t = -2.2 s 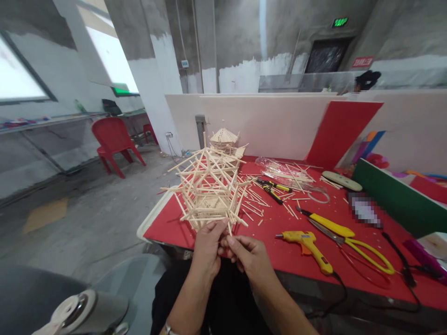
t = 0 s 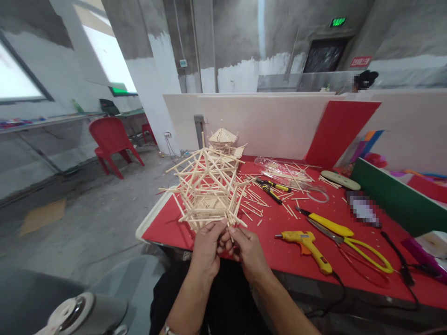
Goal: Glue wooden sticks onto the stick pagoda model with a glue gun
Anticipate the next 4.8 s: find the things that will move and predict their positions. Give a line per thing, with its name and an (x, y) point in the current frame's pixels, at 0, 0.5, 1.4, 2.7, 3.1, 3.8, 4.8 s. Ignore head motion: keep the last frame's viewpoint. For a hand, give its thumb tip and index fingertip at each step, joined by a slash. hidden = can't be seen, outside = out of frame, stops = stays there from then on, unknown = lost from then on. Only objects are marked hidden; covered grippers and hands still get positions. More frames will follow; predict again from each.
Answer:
short wooden stick: (228, 225) (228, 234) (225, 237) (231, 233) stops
left hand: (227, 218)/(223, 235) (227, 231)/(224, 240) (229, 241)/(227, 244) (233, 226)/(231, 229) stops
right hand: (230, 226)/(223, 240) (229, 237)/(224, 254) (234, 249)/(229, 254) (238, 246)/(234, 252) (238, 246)/(234, 252) (238, 247)/(234, 253) (238, 248)/(235, 255)

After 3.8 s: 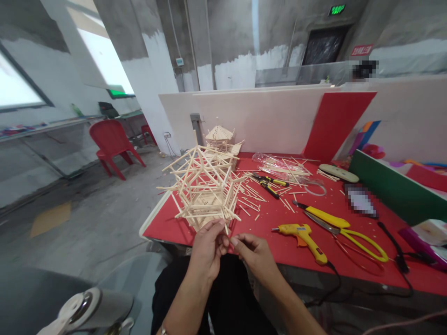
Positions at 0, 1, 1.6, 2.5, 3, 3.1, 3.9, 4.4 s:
short wooden stick: (226, 228) (227, 229) (228, 241) (256, 217) (259, 210) (259, 208) (275, 197) (277, 196)
black and yellow cutting pliers: (267, 182) (267, 182) (267, 182) (267, 182) (270, 175) (284, 169) (296, 204) (295, 204)
left hand: (228, 221)/(228, 222) (227, 220)/(227, 223) (232, 242)/(232, 244) (259, 218)/(257, 222) (261, 211)/(259, 215) (261, 207)/(260, 211) (276, 201)/(276, 206) (281, 202)/(279, 204)
right hand: (233, 240)/(230, 247) (233, 242)/(231, 249) (272, 240)/(268, 244) (272, 193)/(276, 179) (274, 183)/(280, 173) (285, 181)/(287, 178) (312, 219)/(294, 195) (306, 219)/(294, 203)

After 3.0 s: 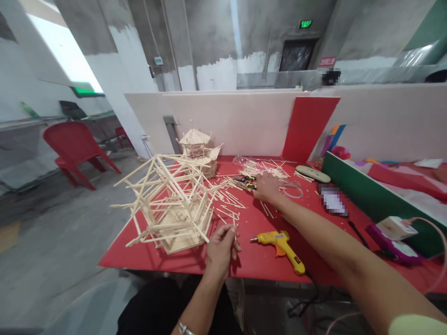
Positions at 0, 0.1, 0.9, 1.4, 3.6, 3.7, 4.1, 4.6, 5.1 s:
short wooden stick: (234, 225) (234, 222) (250, 210) (252, 208) (240, 222) (240, 227) (227, 260) (184, 261) (182, 263)
black and yellow cutting pliers: (248, 182) (261, 176) (273, 216) (271, 216) (274, 232) (274, 236) (255, 203) (241, 215) (241, 215)
left hand: (236, 227)/(236, 230) (236, 222)/(236, 225) (250, 214)/(251, 219) (255, 215)/(255, 217) (250, 226)/(246, 223) (247, 226)/(246, 225) (232, 262)/(229, 255) (187, 264)/(190, 261) (186, 273)/(185, 262)
right hand: (253, 190)/(258, 179) (263, 188)/(265, 184) (289, 230)/(271, 205) (282, 231)/(271, 213) (294, 245)/(282, 233) (297, 248)/(280, 232) (258, 214)/(264, 204) (266, 231)/(268, 222) (289, 259)/(288, 250)

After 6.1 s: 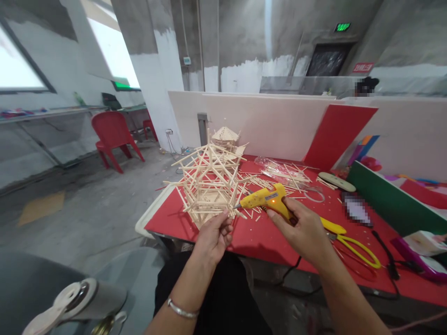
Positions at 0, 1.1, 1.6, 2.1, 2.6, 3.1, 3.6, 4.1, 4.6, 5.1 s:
yellow glue gun: (271, 199) (263, 196) (261, 195) (260, 195) (261, 194) (254, 195) stops
right hand: (271, 212)/(278, 214) (267, 207)/(269, 203) (266, 207)/(268, 200) (266, 208)/(267, 199) (256, 211)/(269, 196) (259, 209)/(264, 193) (260, 208)/(264, 193) (260, 207)/(264, 193) (259, 207)/(262, 193) (262, 209)/(264, 194)

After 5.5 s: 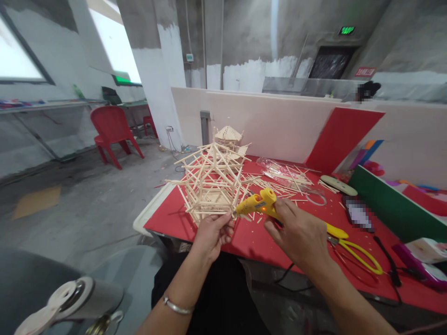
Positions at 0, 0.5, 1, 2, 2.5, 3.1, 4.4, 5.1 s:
yellow glue gun: (262, 203) (263, 206) (258, 211) (315, 214) (299, 233) (294, 231) stops
right hand: (272, 215)/(272, 201) (275, 218)/(275, 204) (274, 221)/(268, 204) (316, 220)/(313, 225) (302, 241)/(297, 240) (265, 234)/(264, 225) (262, 241)/(257, 233) (261, 242)/(257, 235)

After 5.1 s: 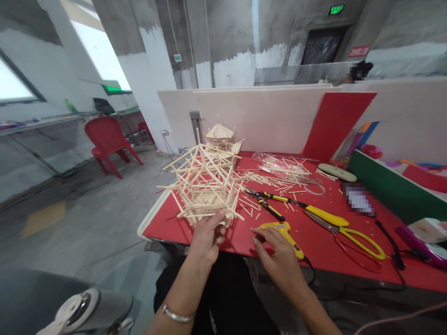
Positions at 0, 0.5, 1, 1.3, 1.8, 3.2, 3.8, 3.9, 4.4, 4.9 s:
left hand: (226, 211)/(223, 216) (226, 212)/(222, 216) (225, 212)/(222, 218) (214, 227)/(219, 228) (246, 239)/(244, 235) (251, 223)/(249, 239) (250, 220)/(251, 230) (252, 222)/(252, 231) (250, 220)/(251, 234) (241, 248)/(245, 254)
right hand: (257, 240)/(253, 233) (258, 240)/(252, 234) (259, 239)/(254, 232) (261, 215)/(258, 213) (243, 208)/(246, 204) (247, 191)/(248, 190) (256, 176)/(256, 173) (252, 175)/(252, 172) (257, 169)/(258, 168) (261, 259)/(259, 257)

